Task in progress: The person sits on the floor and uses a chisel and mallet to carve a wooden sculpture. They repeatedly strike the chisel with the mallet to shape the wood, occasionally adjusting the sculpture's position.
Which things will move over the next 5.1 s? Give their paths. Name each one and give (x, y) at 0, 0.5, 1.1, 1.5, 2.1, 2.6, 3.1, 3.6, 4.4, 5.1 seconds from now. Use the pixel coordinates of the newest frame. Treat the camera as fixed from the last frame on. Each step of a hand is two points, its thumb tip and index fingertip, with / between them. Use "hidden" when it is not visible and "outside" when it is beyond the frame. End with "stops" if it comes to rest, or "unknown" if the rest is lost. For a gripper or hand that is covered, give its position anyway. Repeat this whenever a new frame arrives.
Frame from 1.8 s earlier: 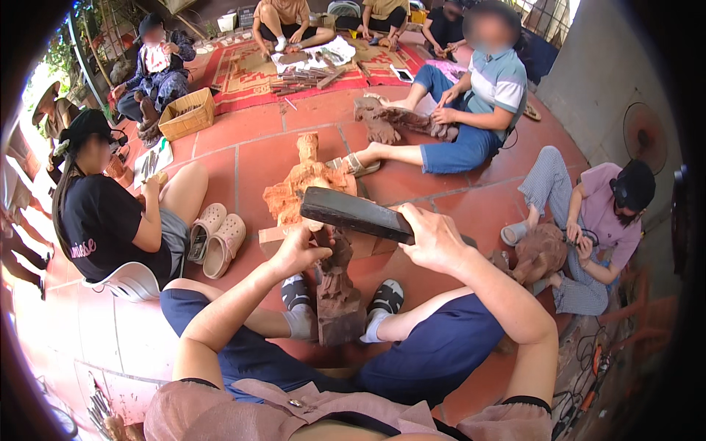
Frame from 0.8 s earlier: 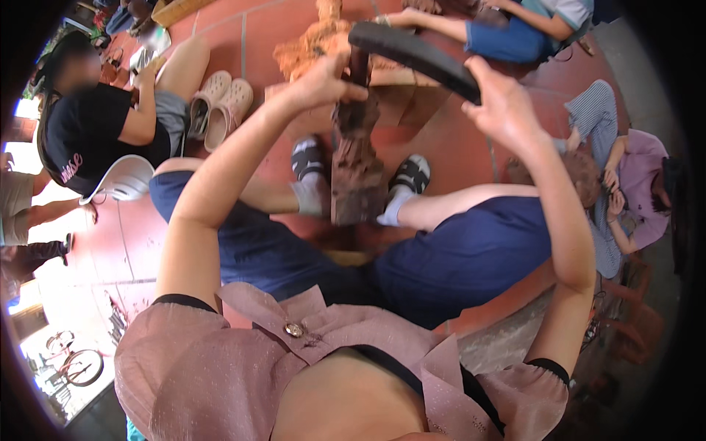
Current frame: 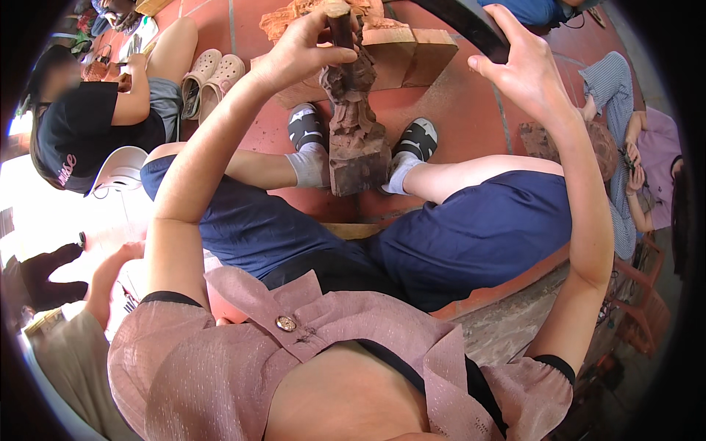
long black wooden mallet: (470, 22) (467, 18) (427, 15) (422, 25) (430, 30) (434, 37) (428, 28) (419, 24) (467, 21) (433, 18)
wooden-handled chisel: (343, 37) (352, 30) (337, 35) (337, 34) (339, 36) (329, 41) (330, 39) (327, 35) (344, 33) (346, 53)
left hand: (345, 59)/(352, 31) (357, 50)/(362, 25) (342, 58)/(352, 30) (340, 56)/(350, 29) (340, 58)/(349, 31) (336, 62)/(343, 33) (335, 60)/(344, 30) (347, 52)/(348, 34) (354, 55)/(357, 26) (352, 68)/(358, 41)
right hand: (476, 59)/(487, 20) (466, 51)/(480, 15) (447, 60)/(457, 27) (450, 62)/(452, 31) (446, 64)/(450, 26) (453, 69)/(454, 35) (450, 62)/(451, 28) (449, 61)/(449, 24) (477, 61)/(485, 19) (469, 55)/(467, 13)

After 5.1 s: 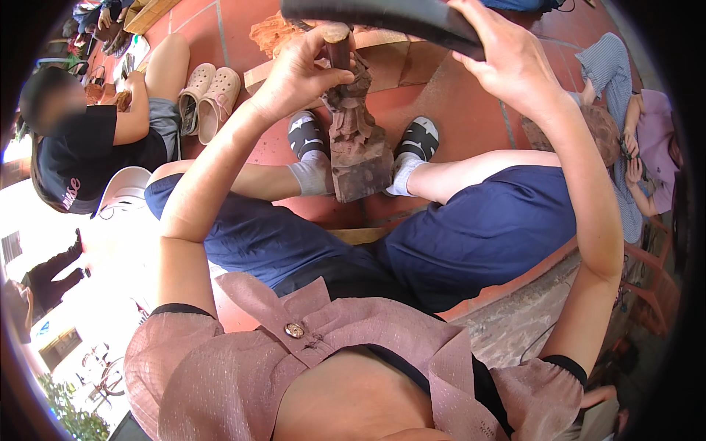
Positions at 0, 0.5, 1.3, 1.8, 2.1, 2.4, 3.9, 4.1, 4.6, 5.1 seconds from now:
long black wooden mallet: (425, 18) (443, 15) (449, 27) (429, 23) (411, 30) (416, 28) (424, 39) (425, 39) (423, 40) (414, 30)
wooden-handled chisel: (340, 60) (337, 43) (326, 42) (335, 42) (318, 54) (329, 50) (334, 49) (332, 51) (335, 50) (321, 54)
left hand: (347, 74)/(350, 47) (344, 64)/(347, 36) (341, 63)/(340, 32) (344, 65)/(350, 41) (334, 71)/(335, 46) (336, 72)/(338, 41) (340, 33)/(339, 33) (345, 38)/(341, 38) (344, 42)/(340, 37) (332, 37)/(327, 31)
right hand: (464, 54)/(459, 10) (463, 53)/(462, 15) (466, 57)/(465, 14) (451, 51)/(454, 19) (443, 59)/(440, 22) (446, 60)/(443, 21) (447, 68)/(440, 34) (446, 68)/(441, 33) (439, 69)/(431, 27) (428, 57)/(416, 29)

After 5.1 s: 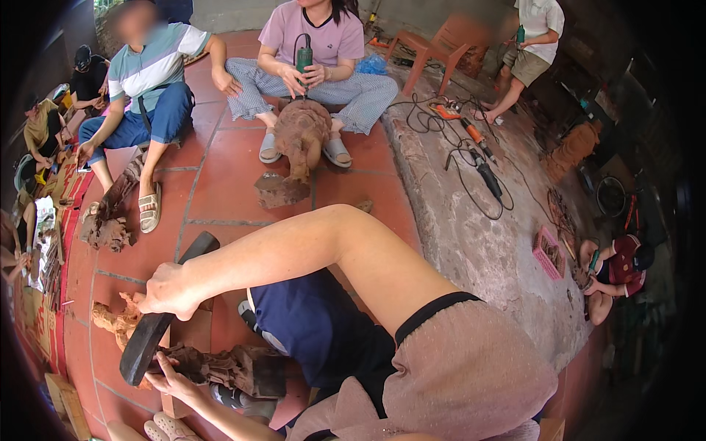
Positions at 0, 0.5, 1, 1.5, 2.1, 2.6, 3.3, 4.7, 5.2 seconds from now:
long black wooden mallet: (160, 311) (140, 320) (132, 325) (128, 315) (131, 310) (129, 305) (131, 299) (136, 302) hidden
wooden-handled chisel: (165, 365) (163, 364) (163, 361) (163, 374) (165, 375) (174, 392) (180, 401) (178, 394) (155, 415)
left hand: (155, 353)/(151, 352) (158, 349)/(151, 348) (159, 348)/(150, 346) (158, 357)/(151, 356) (160, 364)/(156, 360) (180, 380)/(170, 382) (183, 393)/(172, 393) (181, 387)/(169, 385) (158, 417)/(143, 419)
right hand: (180, 310)/(159, 308) (153, 319)/(142, 319) (141, 328)/(131, 325) (137, 321)/(124, 312) (145, 311)/(134, 304) (145, 295)/(124, 296) (143, 294)/(124, 296) (154, 295)/(129, 292) (135, 291)/(119, 278)

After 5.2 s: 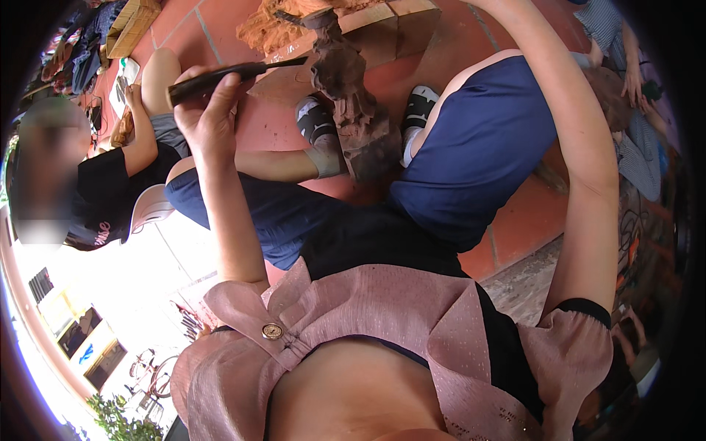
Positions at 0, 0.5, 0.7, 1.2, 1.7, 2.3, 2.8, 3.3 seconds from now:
wooden-handled chisel: (234, 75) (291, 80) (310, 135) (251, 55) (259, 79) (249, 59) (240, 65) (236, 84)
left hand: (235, 79)/(213, 68) (323, 89)/(308, 71) (333, 121)/(325, 110) (257, 60)/(236, 38) (279, 77)/(246, 67) (260, 60)/(233, 47) (243, 63)/(209, 55) (245, 91)/(214, 77)

